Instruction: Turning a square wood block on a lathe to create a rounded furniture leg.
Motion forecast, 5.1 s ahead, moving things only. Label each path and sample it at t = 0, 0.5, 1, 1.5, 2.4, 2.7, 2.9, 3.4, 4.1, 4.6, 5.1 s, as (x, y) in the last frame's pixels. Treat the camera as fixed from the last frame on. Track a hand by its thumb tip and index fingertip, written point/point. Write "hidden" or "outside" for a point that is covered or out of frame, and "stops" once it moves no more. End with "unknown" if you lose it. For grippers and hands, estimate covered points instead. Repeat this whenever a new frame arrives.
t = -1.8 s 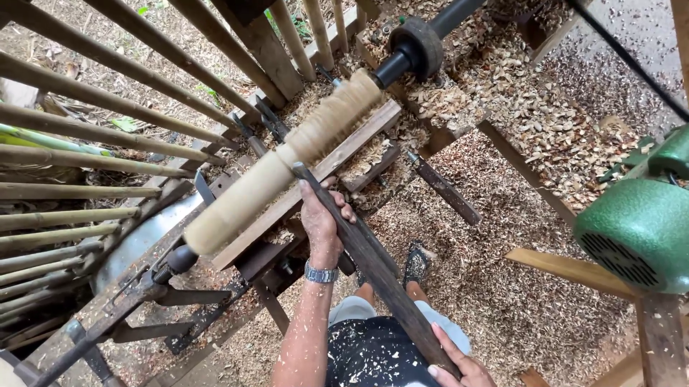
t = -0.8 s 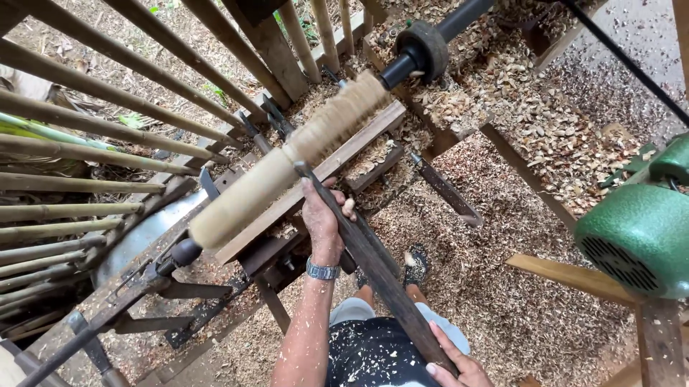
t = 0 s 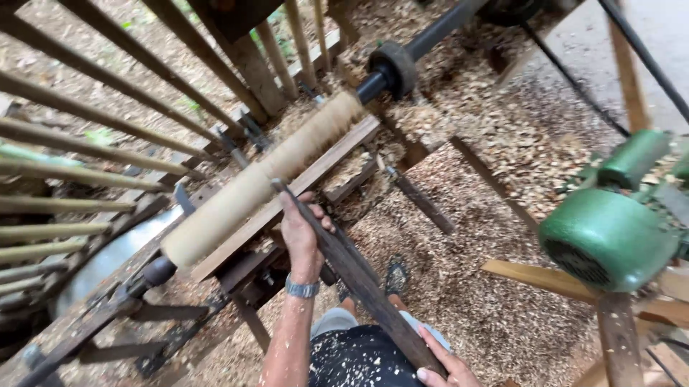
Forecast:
long dark-handled turning gouge: (358, 281) (413, 257) (431, 230) (429, 231) (421, 233) (418, 235) (417, 238) (413, 239) (424, 230) (423, 230) (418, 232)
left hand: (284, 197)/(314, 197) (365, 155)/(383, 154) (376, 124)/(398, 130) (372, 125)/(394, 132) (365, 129)/(388, 139) (363, 132)/(385, 141) (361, 136)/(383, 143) (356, 139)/(378, 149) (372, 126)/(393, 134) (370, 127)/(391, 136) (366, 128)/(388, 138)
right hand: (422, 371)/(422, 329) (453, 363)/(463, 327) (484, 347)/(490, 319) (493, 358)/(488, 319) (482, 351)/(482, 316) (486, 351)/(476, 320) (484, 353)/(477, 317) (475, 353)/(476, 318) (476, 346)/(486, 312) (476, 347)/(482, 310) (474, 349)/(478, 312)

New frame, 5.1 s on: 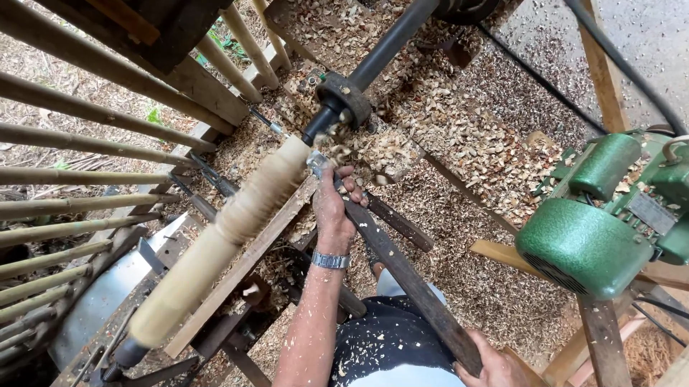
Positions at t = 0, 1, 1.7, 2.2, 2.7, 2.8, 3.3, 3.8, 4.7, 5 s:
long dark-handled turning gouge: (394, 262) (388, 269) (384, 273) (381, 279) (380, 279) (390, 273) (384, 275) (379, 280) (374, 286) (371, 293)
left hand: (324, 165)/(349, 171) (319, 174)/(342, 180) (312, 183)/(336, 186) (307, 188)/(332, 192) (308, 187)/(331, 194) (315, 177)/(340, 184) (311, 181)/(335, 187) (307, 184)/(330, 192) (300, 196)/(324, 201) (294, 202)/(319, 206)
right hand: (462, 367)/(464, 326) (454, 375)/(460, 334) (451, 378)/(457, 337) (451, 383)/(455, 337) (450, 383)/(455, 341) (451, 379)/(457, 339) (449, 380)/(455, 336) (447, 385)/(453, 338) outside/(448, 346) outside/(446, 351)

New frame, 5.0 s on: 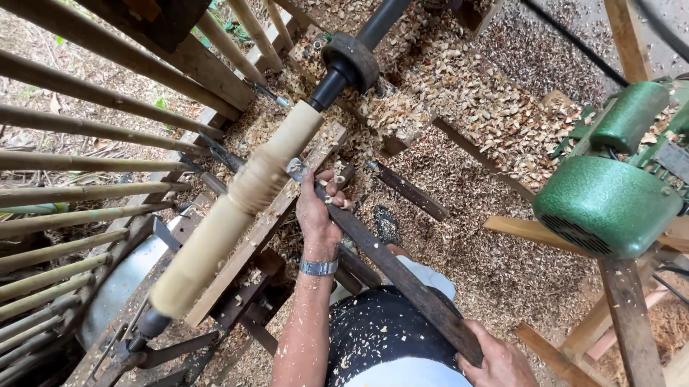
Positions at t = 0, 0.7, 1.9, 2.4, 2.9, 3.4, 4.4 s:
long dark-handled turning gouge: (385, 260) (390, 255) (383, 262) (380, 266) (377, 274) (383, 266) (374, 275)
left hand: (304, 171)/(329, 175) (311, 160)/(335, 166) (306, 169)/(330, 174) (299, 176)/(325, 180) (294, 183)/(318, 189) (302, 170)/(329, 174) (294, 184)/(317, 189)
right hand: (460, 360)/(463, 317) (461, 359)/(465, 314) (456, 365)/(459, 320) (454, 368)/(457, 323) (456, 370)/(457, 326) (456, 368)/(459, 324) (448, 375)/(450, 334)

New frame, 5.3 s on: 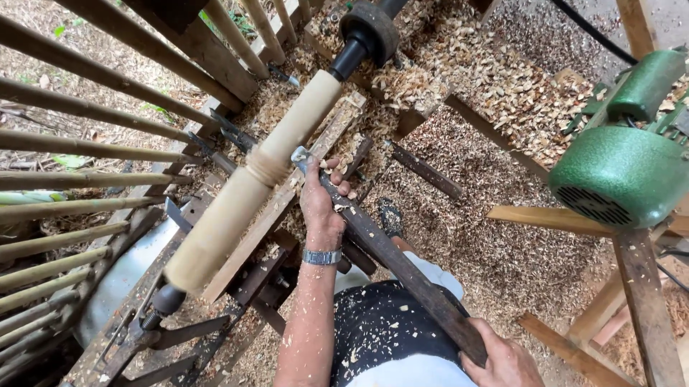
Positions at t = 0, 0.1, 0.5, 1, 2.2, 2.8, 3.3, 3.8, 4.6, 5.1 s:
long dark-handled turning gouge: (390, 255) (388, 258) (383, 264) (384, 266) (380, 269) (389, 270) (382, 278) (377, 281) (375, 287) (385, 269)
left hand: (311, 158)/(334, 163) (308, 161)/(332, 166) (303, 168)/(327, 172) (303, 170)/(326, 176) (298, 175)/(324, 179) (305, 166)/(330, 170) (300, 175)/(324, 179) (294, 178)/(318, 184) (291, 186)/(317, 181) (311, 166)/(334, 167)
right hand: (463, 358)/(467, 315) (461, 360)/(466, 317) (460, 365)/(463, 323) (460, 367)/(462, 326) (458, 376)/(461, 332) (467, 379)/(465, 347) (452, 380)/(456, 344) (449, 386)/(450, 345) outside/(452, 347) (457, 374)/(462, 336)

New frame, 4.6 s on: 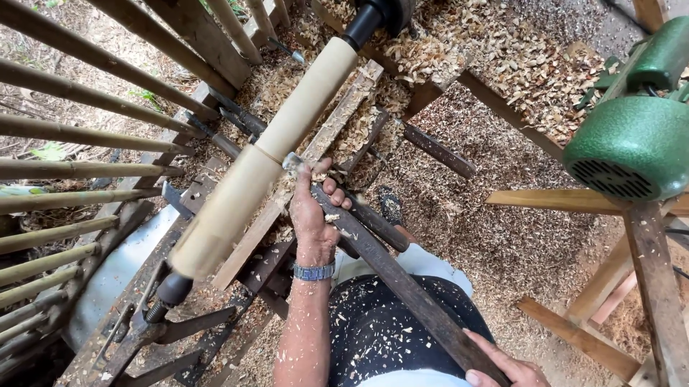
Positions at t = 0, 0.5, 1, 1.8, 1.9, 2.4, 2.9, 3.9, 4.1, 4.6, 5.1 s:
long dark-handled turning gouge: (392, 271) (401, 251) (400, 254) (396, 263) (396, 264) (412, 246) (428, 230) (419, 242) (417, 249) (441, 214) (437, 222)
left hand: (302, 166)/(328, 161) (323, 144)/(347, 146) (314, 148)/(342, 148) (306, 158)/(332, 156) (306, 159)/(331, 156) (325, 136)/(352, 137) (336, 118)/(360, 120) (322, 135)/(347, 137) (316, 145)/(343, 143) (348, 101)/(371, 105) (342, 110)/(366, 110)
right hand: (471, 372)/(468, 330) (477, 356)/(478, 318) (481, 356)/(478, 317) (474, 360)/(470, 321) (474, 362)/(469, 321) (490, 341)/(488, 309) (504, 312)/(500, 284) (494, 326)/(487, 292) (493, 330)/(488, 299) (511, 296)/(506, 269) (511, 301)/(503, 273)

